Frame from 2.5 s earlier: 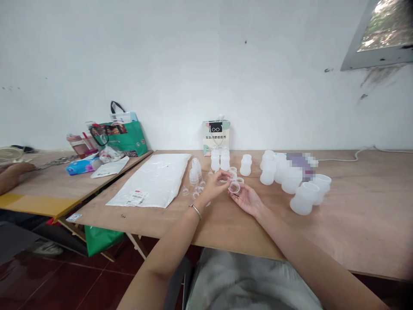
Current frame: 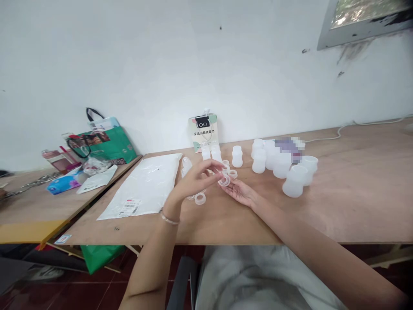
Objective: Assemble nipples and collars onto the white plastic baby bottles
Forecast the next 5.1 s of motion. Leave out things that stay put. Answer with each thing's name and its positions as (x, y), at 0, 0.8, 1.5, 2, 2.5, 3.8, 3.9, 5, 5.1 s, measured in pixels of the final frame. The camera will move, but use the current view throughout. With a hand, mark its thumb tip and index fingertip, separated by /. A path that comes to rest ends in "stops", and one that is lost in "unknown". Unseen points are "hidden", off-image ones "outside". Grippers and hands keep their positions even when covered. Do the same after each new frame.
translucent screw collar: (224, 181) (224, 180) (226, 186) (224, 184) (221, 183) (215, 177) stops
clear silicone nipple: hidden (224, 180) (226, 186) (224, 184) (221, 183) (215, 177) (214, 176) stops
white plastic baby bottle: (237, 157) (237, 157) (237, 157) (237, 157) (237, 157) (235, 157) (235, 157) (228, 181) (228, 181)
right hand: (228, 177)/(224, 176) (227, 181)/(226, 178) (225, 186)/(225, 181) (225, 185)/(226, 181) (227, 179)/(227, 177) unknown

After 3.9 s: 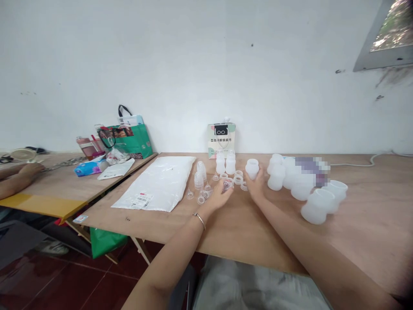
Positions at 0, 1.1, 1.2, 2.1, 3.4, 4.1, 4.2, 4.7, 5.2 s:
translucent screw collar: (228, 184) (233, 184) (233, 184) (235, 183) (233, 183) (240, 179) (238, 180) (235, 182) (235, 183)
clear silicone nipple: (228, 184) (228, 182) (228, 182) (232, 178) (230, 178) (238, 175) (236, 175) (232, 177) (232, 178)
white plastic baby bottle: (252, 169) (242, 192) (242, 192) (245, 200) (240, 200) (243, 193) (241, 194) stops
clear dome cap: hidden hidden hidden hidden hidden (199, 170) (196, 169) (203, 171) (231, 175)
left hand: (233, 187)/(232, 184) (235, 186)/(233, 181) (236, 187)/(235, 180) (233, 185)/(233, 176) (230, 179)/(238, 182) (204, 167)/(201, 160) (199, 169)/(194, 162) (208, 168)/(202, 161) (230, 181)/(230, 169)
right hand: (245, 170)/(257, 163) (238, 196)/(239, 183) (237, 197)/(239, 184) (240, 190)/(232, 193) (239, 188)/(230, 193) (236, 192)/(238, 184) (235, 193)/(237, 185) (233, 197)/(235, 187) (232, 198)/(233, 186)

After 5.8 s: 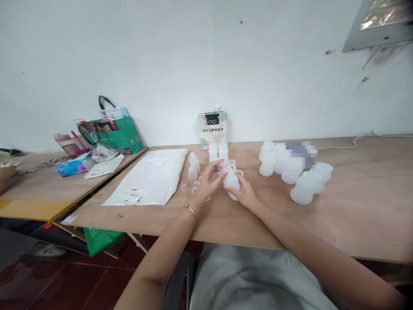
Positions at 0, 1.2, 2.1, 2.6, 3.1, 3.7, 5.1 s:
translucent screw collar: (228, 172) hidden (244, 146) stops
white plastic baby bottle: (232, 184) hidden (244, 155) stops
clear dome cap: (224, 167) hidden (245, 142) stops
translucent screw collar: (239, 173) (239, 173) (238, 175) (226, 174) (227, 179) stops
clear silicone nipple: hidden hidden hidden (204, 180) (216, 175) (226, 178) (229, 181)
left hand: (227, 173)/(224, 161) (222, 171)/(221, 159) (206, 166)/(209, 168) (207, 187)/(208, 184) (217, 181)/(219, 176) (231, 183)/(226, 182) (236, 186)/(231, 176)

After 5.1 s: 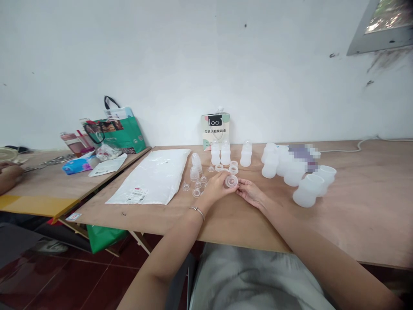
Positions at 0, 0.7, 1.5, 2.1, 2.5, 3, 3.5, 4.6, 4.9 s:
translucent screw collar: (231, 182) (232, 180) (230, 181) (229, 181) (227, 177) (226, 170) (227, 172) (229, 169) (228, 174)
clear silicone nipple: (231, 182) (232, 180) (230, 181) (229, 181) (226, 177) (221, 169) (222, 169) (225, 164) (224, 170)
white plastic baby bottle: (270, 166) (270, 166) (270, 166) (272, 163) (261, 164) (237, 179) (237, 180) (238, 183) (235, 185)
left hand: (238, 187)/(234, 177) (237, 185)/(234, 175) (235, 187)/(233, 177) (232, 185)/(233, 176) (232, 180)/(230, 171) (223, 170)/(224, 165) (227, 172)/(225, 167) stops
right hand: (234, 186)/(234, 182) (235, 185)/(235, 182) (236, 179)/(237, 180) (262, 165)/(282, 159) (254, 168)/(268, 161) (235, 185)/(236, 170) (234, 186)/(235, 170) (237, 182)/(232, 175) (231, 187)/(232, 174)

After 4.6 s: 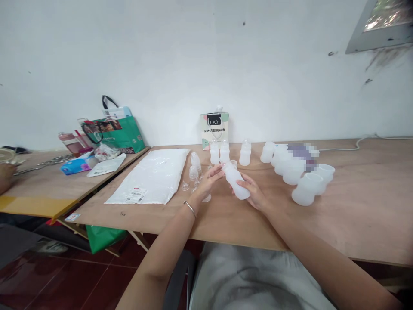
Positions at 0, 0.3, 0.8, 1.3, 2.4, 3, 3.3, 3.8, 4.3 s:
translucent screw collar: (228, 168) (226, 174) (227, 172) (227, 168) (225, 172) (228, 171) (243, 163) (238, 163) (223, 172)
clear silicone nipple: (225, 164) (223, 169) (224, 168) (224, 163) (221, 168) (225, 167) (243, 158) (236, 156) (218, 168)
white plastic baby bottle: (237, 183) (234, 184) (234, 184) (235, 183) (234, 181) (234, 185) (243, 175) (240, 176) (231, 181)
clear dome cap: hidden hidden hidden hidden hidden hidden hidden (195, 167) (208, 161)
left hand: (224, 172)/(227, 166) (225, 170)/(226, 168) (226, 171)/(226, 169) (217, 165)/(220, 162) (226, 171)/(226, 170) (224, 169)/(229, 168) (202, 160)/(203, 156) (195, 171)/(192, 164) (212, 162)/(207, 154)
right hand: (236, 181)/(231, 174) (231, 186)/(231, 173) (230, 186)/(232, 172) (232, 184)/(234, 171) (229, 187)/(234, 171) (230, 183)/(230, 178) (239, 174)/(244, 170) (235, 177)/(241, 170) (227, 188)/(229, 174)

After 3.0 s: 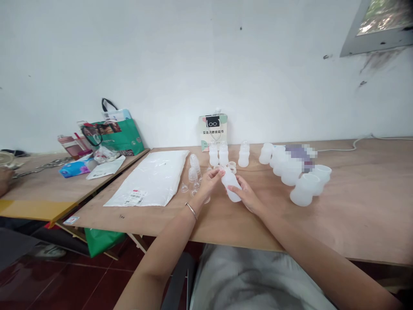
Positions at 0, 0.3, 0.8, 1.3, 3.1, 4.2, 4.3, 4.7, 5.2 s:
translucent screw collar: (226, 173) (241, 165) (236, 165) (221, 174) (261, 155) (249, 153) stops
clear silicone nipple: (223, 169) (241, 160) (234, 158) (216, 169) hidden hidden hidden hidden hidden
white plastic baby bottle: (232, 187) (241, 177) (239, 178) (230, 183) (257, 162) (248, 163) stops
clear dome cap: hidden hidden (194, 169) (206, 163) (264, 150) (250, 148) stops
left hand: (222, 171)/(227, 170) (200, 162)/(202, 158) (194, 173)/(191, 166) (210, 164)/(205, 156) (222, 173)/(219, 161) (214, 167)/(214, 162) (212, 166)/(212, 162) (200, 165)/(204, 165) (206, 186)/(206, 185)
right hand: (229, 185)/(229, 179) (237, 176)/(242, 171) (234, 178)/(239, 172) (226, 189)/(228, 176) (250, 167)/(256, 164) (239, 177)/(237, 170) (235, 178)/(231, 170) (233, 177)/(231, 173) (234, 176)/(231, 178)

